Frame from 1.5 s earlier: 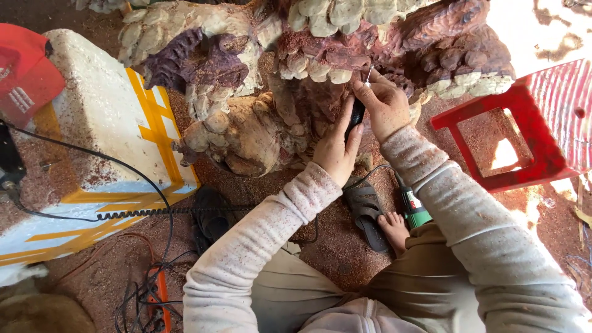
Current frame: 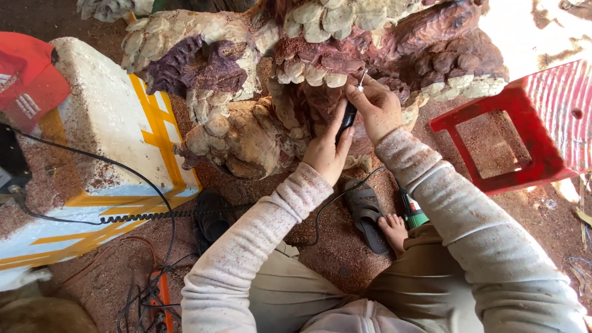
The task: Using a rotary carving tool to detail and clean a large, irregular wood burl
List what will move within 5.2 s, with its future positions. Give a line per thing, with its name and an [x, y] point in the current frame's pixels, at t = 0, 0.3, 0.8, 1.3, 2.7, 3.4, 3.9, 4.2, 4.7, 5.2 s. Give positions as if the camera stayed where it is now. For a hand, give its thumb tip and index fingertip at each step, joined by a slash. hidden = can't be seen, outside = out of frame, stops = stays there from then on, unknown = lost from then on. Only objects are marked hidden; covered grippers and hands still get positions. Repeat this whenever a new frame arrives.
black rotary carving handpiece: [350, 113] [338, 111] [337, 109] [336, 106] [332, 104] [333, 104] [338, 109] [335, 110] [344, 107] [348, 103]
left hand: [350, 128]/[342, 97] [338, 124]/[334, 94] [335, 124]/[336, 93] [335, 123]/[336, 90] [332, 122]/[330, 90] [335, 118]/[332, 86] [339, 123]/[335, 93] [343, 126]/[334, 97] [349, 115]/[335, 89] [352, 112]/[341, 82]
right hand: [346, 89]/[346, 100] [340, 86]/[338, 100] [343, 83]/[343, 98] [340, 82]/[343, 106] [335, 83]/[338, 101] [334, 76]/[337, 97] [337, 81]/[339, 97] [333, 87]/[337, 101] [340, 76]/[342, 93] [347, 70]/[343, 85]

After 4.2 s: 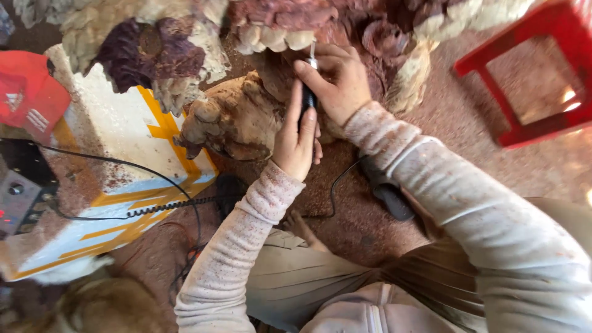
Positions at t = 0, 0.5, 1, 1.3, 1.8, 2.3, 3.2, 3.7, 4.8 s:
black rotary carving handpiece: [308, 95] [315, 91] [319, 87] [313, 84] [323, 77] [325, 77] [327, 79] [323, 83] [325, 101]
left hand: [316, 115]/[304, 80] [321, 102]/[304, 71] [325, 97]/[309, 62] [322, 97]/[308, 60] [328, 91]/[318, 54] [330, 92]/[318, 57] [334, 93]/[323, 60] [331, 97]/[318, 66] [332, 108]/[309, 79]
right hand: [302, 69]/[311, 82] [305, 57]/[312, 74] [311, 47]/[312, 65] [311, 48]/[309, 67] [331, 49]/[316, 65] [334, 50]/[322, 69] [332, 53]/[327, 73] [328, 54]/[327, 74] unknown

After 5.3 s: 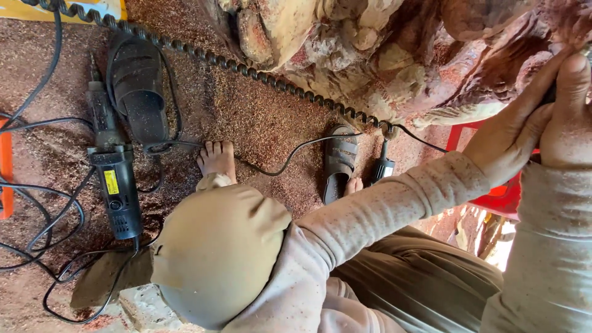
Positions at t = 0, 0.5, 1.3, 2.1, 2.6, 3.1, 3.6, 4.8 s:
black rotary carving handpiece: [551, 93] [557, 87] [554, 83] [546, 85] [543, 87] [534, 86] [519, 83] [531, 77]
left hand: [560, 112]/[566, 54] [560, 106]/[568, 49] [554, 102]/[562, 47] [549, 106]/[554, 52] [545, 107]/[549, 53] [536, 104]/[539, 50] [524, 100]/[531, 46] [532, 97]/[537, 39]

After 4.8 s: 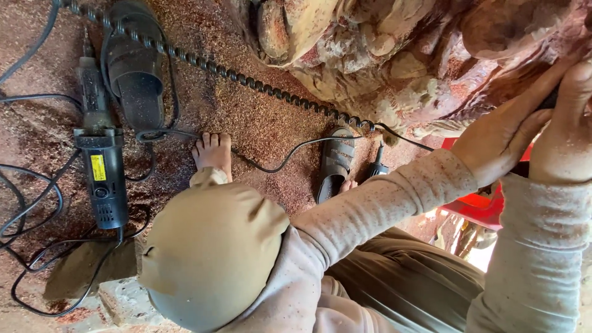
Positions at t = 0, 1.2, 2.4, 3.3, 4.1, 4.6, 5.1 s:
black rotary carving handpiece: [551, 98] [553, 94] [550, 95] [554, 93] [539, 99] [519, 92] [519, 86]
left hand: [549, 117]/[560, 62] [550, 114]/[563, 61] [547, 116]/[561, 61] [548, 112]/[558, 53] [541, 113]/[551, 59] [509, 111]/[530, 68] [506, 102]/[523, 58]
right hand: [582, 74]/[571, 55] [584, 64]/[569, 66] [578, 68]/[570, 67] [580, 63]/[575, 41] [569, 67]/[566, 49] [553, 62]/[539, 86] [541, 53]/[540, 87]

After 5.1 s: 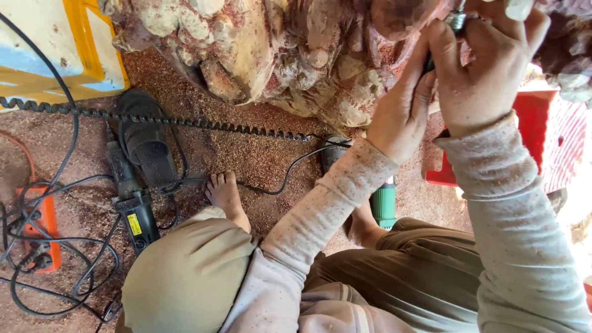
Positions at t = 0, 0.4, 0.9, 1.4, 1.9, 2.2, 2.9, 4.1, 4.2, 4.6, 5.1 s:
left hand: [431, 77]/[424, 35] [436, 81]/[422, 35] [440, 78]/[425, 29] [434, 79]/[422, 34] [436, 78]/[424, 32] [437, 78]/[425, 32] [438, 75]/[427, 28] [436, 79]/[415, 18] [435, 78]/[415, 16] [433, 79]/[413, 18] [430, 84]/[414, 30]
right hand: [434, 27]/[450, 56] [430, 27]/[445, 51] [440, 23]/[451, 51] [434, 27]/[451, 67] [433, 26]/[445, 54] [435, 27]/[446, 51] [444, 21]/[450, 46] [450, 12]/[440, 20] [451, 11]/[442, 17] [449, 15]/[438, 17] [436, 16]/[434, 22]

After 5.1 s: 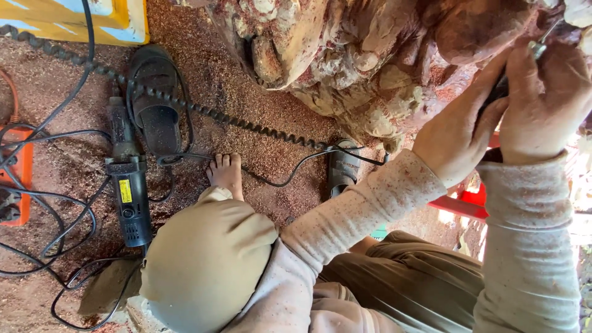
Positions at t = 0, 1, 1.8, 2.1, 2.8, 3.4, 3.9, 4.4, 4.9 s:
black rotary carving handpiece: [501, 88] [498, 86] [489, 87] [481, 88] [485, 84] [482, 74] [475, 79] [472, 73] [480, 58]
left hand: [507, 109]/[505, 54] [504, 103]/[504, 52] [493, 102]/[496, 54] [484, 102]/[484, 56] [489, 99]/[490, 49] [486, 90]/[485, 40] [477, 94]/[476, 45] [461, 94]/[477, 49] [478, 73]/[496, 40]
right hand: [526, 45]/[518, 51] [520, 47]/[523, 55] [512, 49]/[517, 58] [501, 50]/[506, 72] [504, 45]/[492, 62] [505, 34]/[502, 67] [495, 39]/[498, 78] [497, 46]/[492, 47] [505, 43]/[511, 35]

